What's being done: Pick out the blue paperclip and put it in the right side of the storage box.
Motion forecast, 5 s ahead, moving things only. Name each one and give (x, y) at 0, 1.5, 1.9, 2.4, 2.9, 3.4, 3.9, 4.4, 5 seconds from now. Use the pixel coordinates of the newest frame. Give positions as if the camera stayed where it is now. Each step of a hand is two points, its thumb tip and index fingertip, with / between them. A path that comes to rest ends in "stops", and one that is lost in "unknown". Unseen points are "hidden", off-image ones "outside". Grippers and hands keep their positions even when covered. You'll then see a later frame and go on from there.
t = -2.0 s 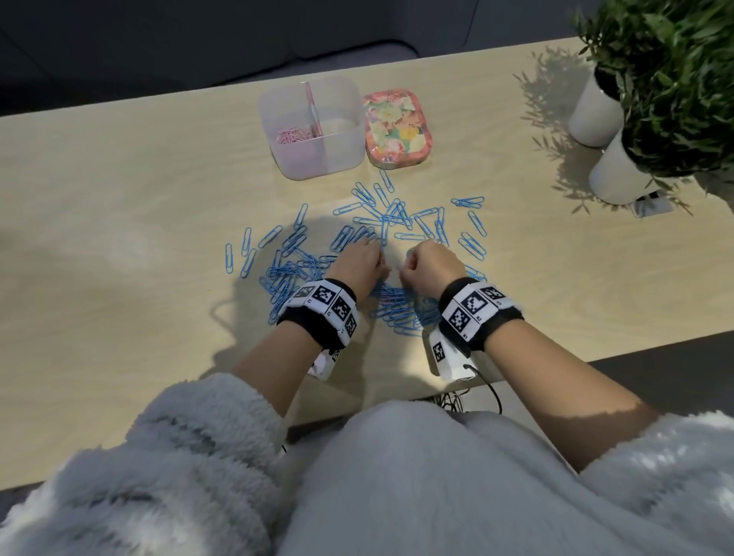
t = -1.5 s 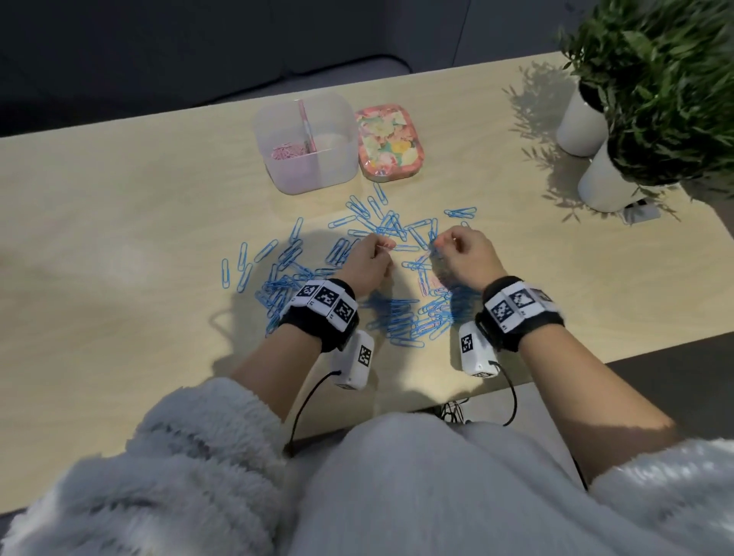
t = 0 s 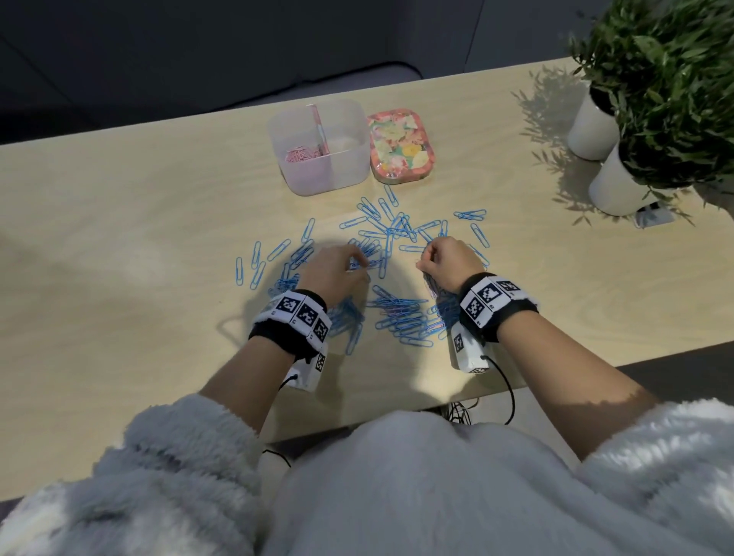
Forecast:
pink paperclip: hidden hidden hidden (421, 285) (422, 286) (415, 277) (349, 144) hidden hidden
left hand: (363, 266)/(363, 263) (352, 262)/(340, 285) (359, 267)/(363, 281) (402, 293)/(392, 286) (372, 269)/(367, 273) (296, 144)/(295, 147) (311, 139)/(308, 127) (291, 222)/(304, 212) (422, 314)/(444, 299)
right hand: (417, 262)/(424, 266) (426, 276)/(409, 268) (405, 301)/(411, 300) (435, 267)/(434, 276) (420, 291)/(419, 284) (422, 279)/(427, 280) (360, 149)/(363, 151) (311, 126)/(300, 122) (487, 272)/(480, 273)

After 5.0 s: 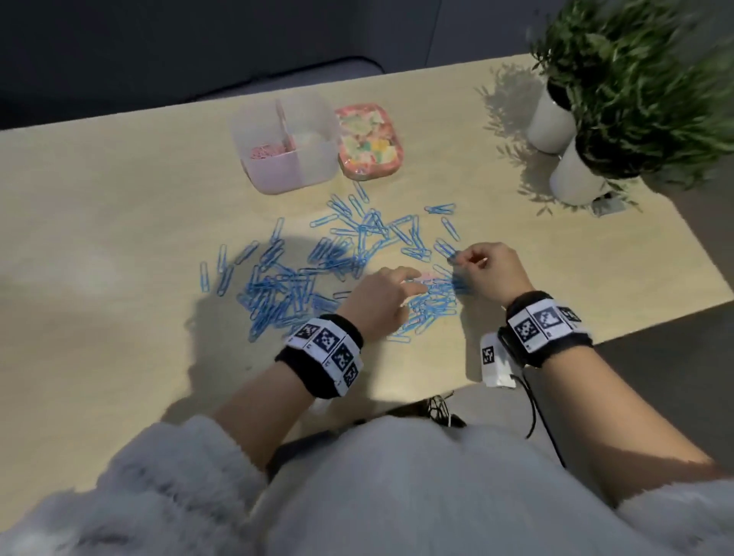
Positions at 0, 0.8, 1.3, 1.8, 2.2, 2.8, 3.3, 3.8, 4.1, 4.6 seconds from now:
pink paperclips: hidden hidden hidden hidden (468, 268) (471, 275) hidden hidden hidden (446, 287)
left hand: (399, 310)/(420, 294) (406, 313)/(407, 310) (432, 273)/(432, 269) (403, 260)/(407, 254) (408, 253)/(407, 264) (405, 268)/(411, 280) (399, 290)/(395, 288) (394, 292)/(407, 295) (400, 304)/(403, 301) (361, 285)/(363, 286)
right hand: (460, 265)/(453, 266) (423, 271)/(428, 276) (470, 266)/(475, 275) (474, 268)/(467, 264) (454, 278)/(454, 281) (475, 274)/(465, 268) (431, 299)/(431, 297) (428, 301)/(433, 301) (433, 296)/(437, 294) (442, 294)/(439, 291)

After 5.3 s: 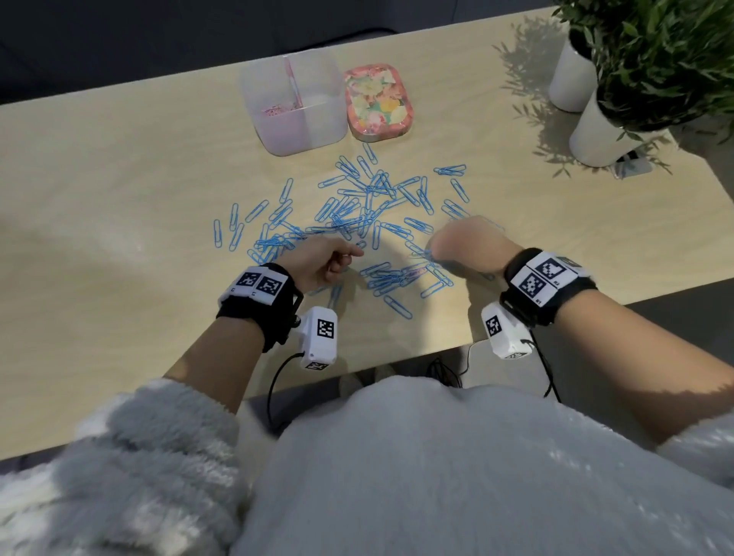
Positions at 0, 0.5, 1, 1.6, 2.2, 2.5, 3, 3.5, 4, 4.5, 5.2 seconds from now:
pile of blue paperclips: (356, 227) (356, 227) (356, 227) (356, 227) (356, 227) (356, 227) (360, 225) (366, 228) (349, 229) (344, 226) (333, 252)
left hand: (351, 249)/(360, 254) (381, 248)/(382, 261) (351, 221)/(350, 231) (263, 133)/(270, 139) (275, 88)/(287, 76) (281, 179)/(281, 166) (334, 255)/(313, 228) (344, 276)/(332, 241) (306, 193)/(299, 194) (333, 205)/(322, 179) (309, 218)/(312, 213)
right hand: (433, 256)/(434, 257) (416, 270)/(415, 271) (403, 144)/(394, 138) (276, 66)/(274, 57) (437, 149)/(423, 146) (486, 224)/(493, 221) (428, 225)/(425, 212) (422, 261)/(412, 241) (397, 156)/(396, 156) (354, 173)/(350, 169) (341, 207)/(331, 206)

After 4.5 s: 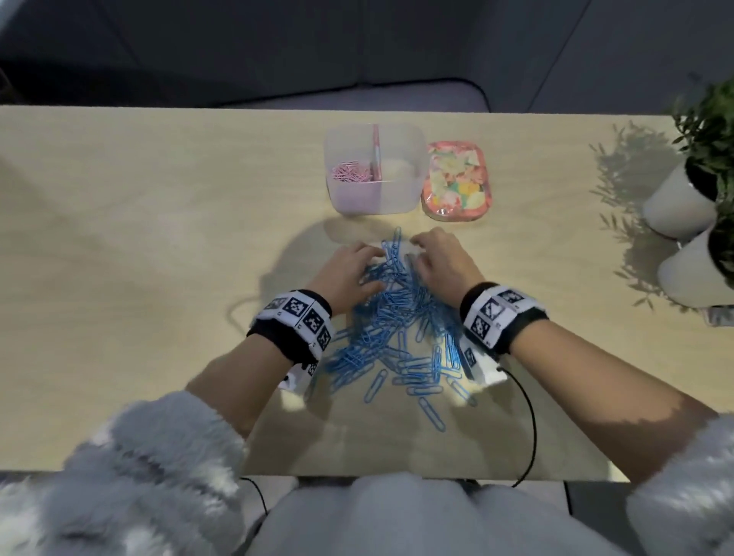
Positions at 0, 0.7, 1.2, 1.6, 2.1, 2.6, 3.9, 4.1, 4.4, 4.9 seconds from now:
pile of blue paperclips: (396, 319) (378, 344) (402, 332) (402, 332) (402, 332) (413, 337) (398, 342) stops
bunch of blue paperclips: hidden (391, 286) (421, 163) (410, 166) (397, 171) (397, 171) hidden hidden hidden hidden
blue paperclip: hidden hidden (375, 253) (404, 158) hidden hidden hidden hidden hidden hidden
bunch of blue paperclips: hidden hidden hidden hidden hidden (468, 286) (421, 151) (403, 167) hidden hidden
few blue paperclips: hidden hidden hidden hidden hidden hidden (364, 270) (363, 249) (398, 161) hidden
left hand: (387, 283)/(382, 251) (358, 289)/(363, 283) (359, 257)/(358, 257) (385, 162)/(392, 163) (395, 272)/(399, 251) (381, 299)/(394, 275) (359, 279)/(363, 271) (360, 254)/(363, 247) (390, 175)/(397, 173) (409, 165)/(422, 162)
right hand: (417, 254)/(412, 245) (394, 285)/(384, 279) (412, 140)/(407, 143) (457, 157)/(438, 155) (549, 345)/(552, 342) (481, 274)/(487, 275) (420, 155)/(428, 156) (403, 147)/(417, 153) (448, 174)/(436, 185) (498, 317)/(488, 315)

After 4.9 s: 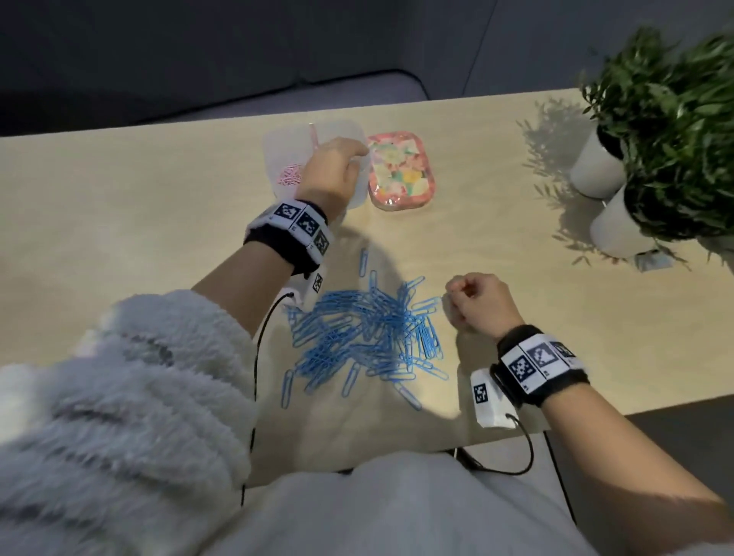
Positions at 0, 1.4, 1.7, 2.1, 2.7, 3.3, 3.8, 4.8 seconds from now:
bunch of blue paperclips: hidden (356, 303) (386, 254) (364, 146) hidden hidden hidden hidden
blue paperclip: hidden hidden (326, 281) (316, 245) hidden hidden hidden hidden
left hand: (349, 161)/(362, 156) (321, 314)/(320, 308) (314, 296)/(315, 296) (309, 261)/(308, 261) (346, 148)/(337, 161) (323, 348)/(304, 312) (329, 365)/(323, 335) (331, 325)/(338, 311)
right hand: (456, 294)/(446, 294) (356, 300)/(354, 298) (376, 247)/(378, 252) (356, 143)/(358, 145) (423, 235)/(411, 243) (420, 399)/(430, 319) (390, 349)/(398, 312) (402, 289)/(396, 280)

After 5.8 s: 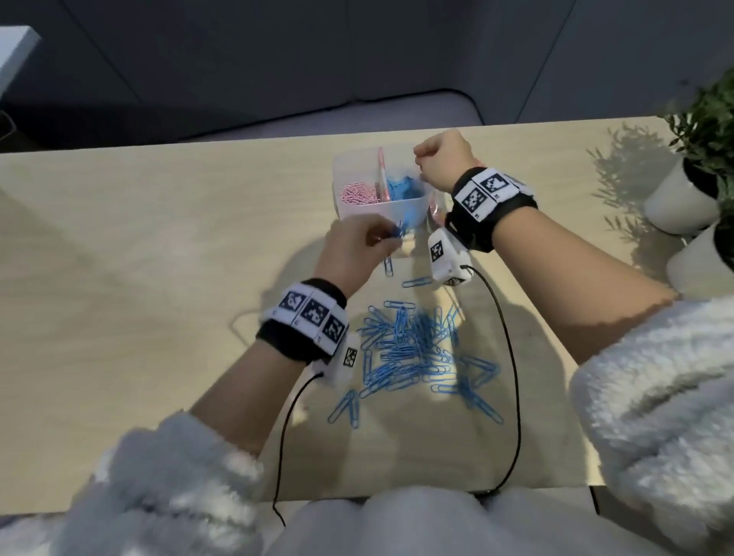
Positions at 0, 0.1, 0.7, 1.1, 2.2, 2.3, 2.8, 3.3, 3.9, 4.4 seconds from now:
bunch of blue paperclips: (397, 235) (400, 212) hidden hidden hidden hidden hidden hidden hidden hidden
bunch of blue paperclips: hidden hidden hidden hidden (443, 251) (439, 219) (405, 182) hidden hidden hidden
few blue paperclips: hidden hidden hidden hidden (383, 325) (379, 322) (383, 296) (413, 163) hidden hidden
left hand: (399, 241)/(398, 234) (405, 208)/(401, 203) (407, 173)/(424, 182) (369, 303)/(365, 289) (376, 323)/(379, 319) (372, 322)/(376, 318) (374, 297)/(380, 294) (406, 169)/(413, 168) (409, 346)/(386, 289) (376, 412)/(358, 320)
right hand: (424, 162)/(414, 157) (442, 168)/(427, 161) (506, 312)/(490, 312) (442, 309)/(446, 325) (433, 251)/(442, 254) (430, 218)/(444, 217) (411, 162)/(410, 167) (475, 268)/(459, 273) (483, 412)/(480, 330) (438, 294)/(428, 279)

